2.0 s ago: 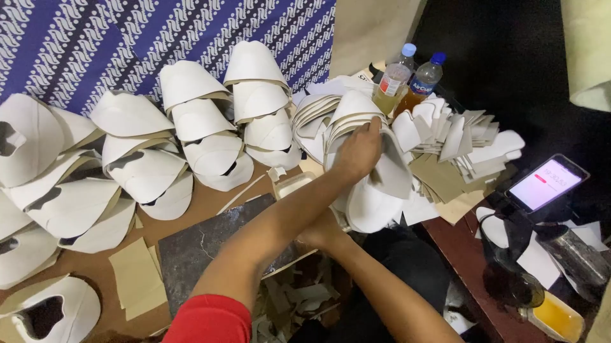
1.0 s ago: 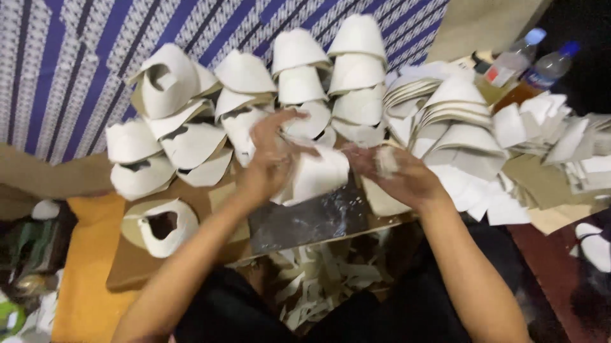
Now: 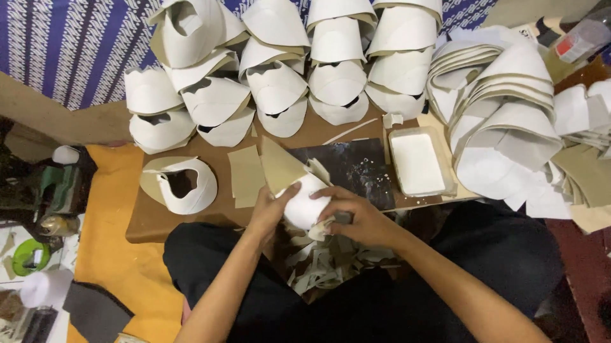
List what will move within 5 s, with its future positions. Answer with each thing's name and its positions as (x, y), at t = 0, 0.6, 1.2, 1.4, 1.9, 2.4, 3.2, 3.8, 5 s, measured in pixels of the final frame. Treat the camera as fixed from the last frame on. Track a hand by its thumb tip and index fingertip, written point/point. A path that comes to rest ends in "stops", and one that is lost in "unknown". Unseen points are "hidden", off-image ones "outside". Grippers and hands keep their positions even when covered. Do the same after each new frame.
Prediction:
white and tan shoe upper: (301, 191) (309, 186) (328, 181) (327, 179) (330, 182) (328, 183) (318, 182) (320, 182) (319, 172)
small glue sponge: (322, 227) (340, 192) (336, 203) (336, 204) (414, 152) (429, 165) (338, 168) (341, 162) hidden
left hand: (305, 180)/(294, 179) (307, 171)/(317, 173) (321, 171)/(309, 145) (324, 175)/(329, 165) (346, 206)/(337, 169) (336, 214)/(327, 166) (328, 214)/(305, 166) (327, 215)/(307, 164) (326, 219)/(307, 164)
right hand: (323, 231)/(319, 224) (338, 191)/(339, 186) (336, 206)/(334, 198) (335, 207)/(336, 199) (423, 154)/(419, 147) (429, 174)/(431, 167) (339, 171)/(341, 167) (342, 162)/(345, 162) (321, 191)/(315, 193)

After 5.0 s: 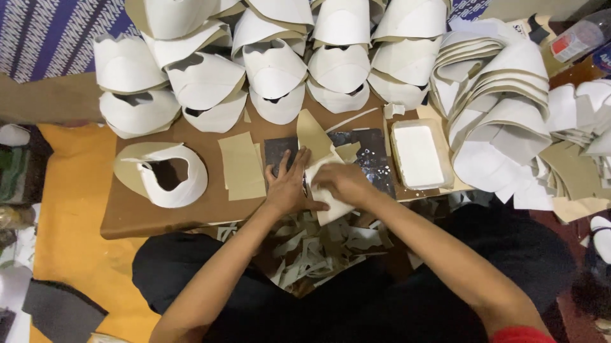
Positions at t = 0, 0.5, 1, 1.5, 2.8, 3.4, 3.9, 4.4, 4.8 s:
white and tan shoe upper: (322, 162) (325, 169) (325, 171) (325, 170) (328, 172) (324, 153) (324, 150) stops
small glue sponge: hidden hidden (347, 190) (349, 180) (353, 214) (352, 190) (351, 176) (349, 178) (324, 178)
left hand: (329, 211)/(307, 152) (329, 214)/(308, 154) (332, 213)/(309, 152) (330, 212)/(307, 152) (335, 208)/(306, 149) (302, 140)/(295, 141) (333, 190)/(314, 161) (332, 193)/(313, 160) (330, 192)/(308, 156)
right hand: (322, 182)/(314, 184) (336, 193)/(336, 202) (347, 187)/(351, 196) (355, 182)/(352, 178) (365, 211)/(357, 217) (357, 190)/(351, 185) (354, 176)/(356, 173) (355, 185)/(351, 178) (325, 179)/(322, 177)

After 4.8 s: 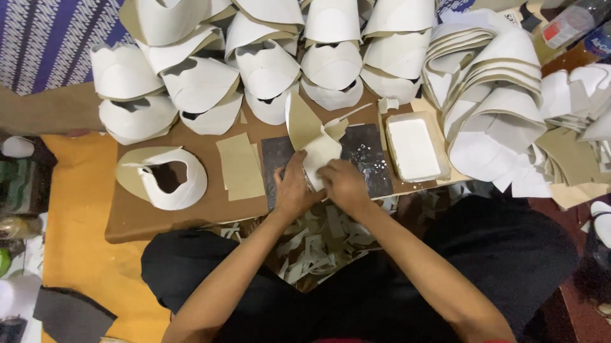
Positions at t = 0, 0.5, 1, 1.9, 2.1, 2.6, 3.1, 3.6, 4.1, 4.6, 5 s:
white and tan shoe upper: (317, 145) (304, 134) (309, 137) (319, 149) (320, 148) (321, 144) (322, 143) (322, 143) (322, 144) (321, 140) (319, 140)
small glue sponge: (321, 175) (306, 155) (318, 151) (341, 145) (350, 169) (345, 166) (340, 181) (343, 179) (349, 172) (347, 178) (370, 166)
left hand: (327, 189)/(304, 154) (329, 192)/(295, 150) (330, 194)/(305, 151) (334, 193)/(309, 151) (333, 185)/(314, 151) (318, 164)/(315, 151) (318, 164)/(316, 152) (316, 164)/(315, 150) (317, 167)/(315, 150) (318, 166)/(310, 147) (340, 193)/(310, 177)
right hand: (322, 176)/(319, 174) (310, 157)/(308, 156) (321, 160)/(321, 161) (344, 148)/(347, 143) (350, 169)/(352, 165) (350, 169)/(349, 165) (342, 187)/(339, 183) (342, 183)/(344, 181) (350, 170)/(352, 170) (345, 179)/(348, 185) (371, 169)/(373, 163)

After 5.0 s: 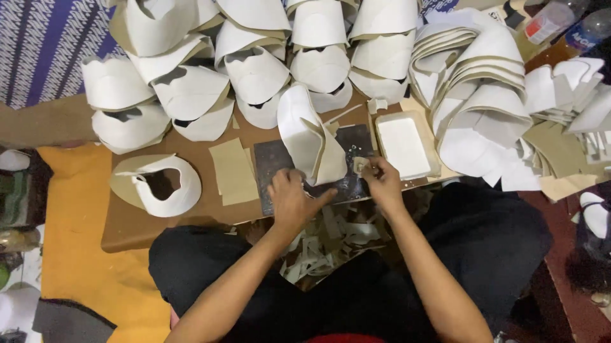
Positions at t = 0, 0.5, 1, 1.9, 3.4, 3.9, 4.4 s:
white and tan shoe upper: (310, 141) (324, 182) (308, 181) stops
small glue sponge: (362, 166) (368, 194) (330, 181) (402, 133) (322, 144) (333, 172) (322, 193)
left hand: (332, 193)/(302, 178) (320, 144)/(305, 131) (311, 158)/(297, 145) (331, 178)/(321, 154) (310, 214)/(299, 155) stops
right hand: (363, 169)/(365, 163) (368, 200)/(366, 186) (331, 183)/(329, 173) (408, 136)/(407, 135) (324, 142)/(324, 145) (337, 175)/(336, 174) (322, 194)/(316, 193)

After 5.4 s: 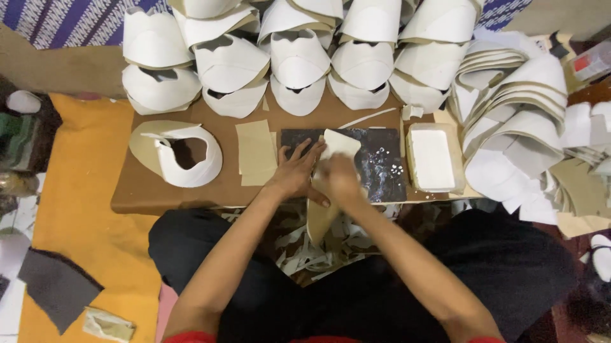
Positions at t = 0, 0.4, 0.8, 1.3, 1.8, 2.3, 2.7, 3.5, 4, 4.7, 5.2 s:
small glue sponge: hidden hidden (352, 183) (358, 173) (358, 158) (334, 185) (316, 175) (359, 140) (365, 149) (362, 146) (319, 173)
right hand: (325, 177)/(323, 175) (339, 167)/(334, 164) (352, 183)/(347, 178) (363, 174)/(359, 171) (363, 160)/(360, 157) (337, 186)/(330, 187) (316, 177)/(315, 175) (363, 143)/(363, 142) (365, 147)/(364, 150) (370, 147)/(365, 141) (327, 173)/(319, 175)

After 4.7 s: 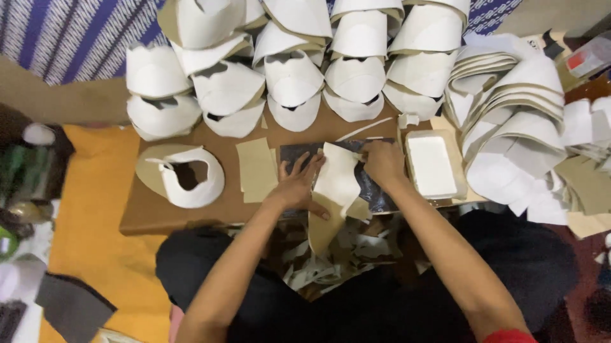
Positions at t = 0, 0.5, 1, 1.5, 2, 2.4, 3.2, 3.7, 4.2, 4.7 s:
white and tan shoe upper: (334, 191) (329, 192) (332, 192) (332, 194) (334, 191) (333, 191) (324, 156) (324, 157) (331, 157) (348, 152)
small glue sponge: (361, 155) (320, 185) (352, 196) (343, 207) (351, 160) (358, 148) (357, 162) (363, 149) (392, 136) (359, 132)
left hand: (333, 221)/(322, 159) (334, 220)/(323, 159) (333, 220)/(323, 161) (330, 224)/(322, 163) (332, 223)/(324, 160) (318, 206)/(323, 159) (319, 145)/(332, 130) (335, 161)/(330, 136) (339, 164)/(330, 136) (339, 161)/(346, 146)
right hand: (369, 156)/(364, 150) (328, 185)/(321, 187) (353, 198)/(350, 195) (347, 212)/(344, 208) (351, 163)/(351, 163) (361, 147)/(364, 153) (359, 163)/(355, 148) (371, 150)/(369, 143) (400, 143)/(402, 131) (364, 141)/(360, 120)

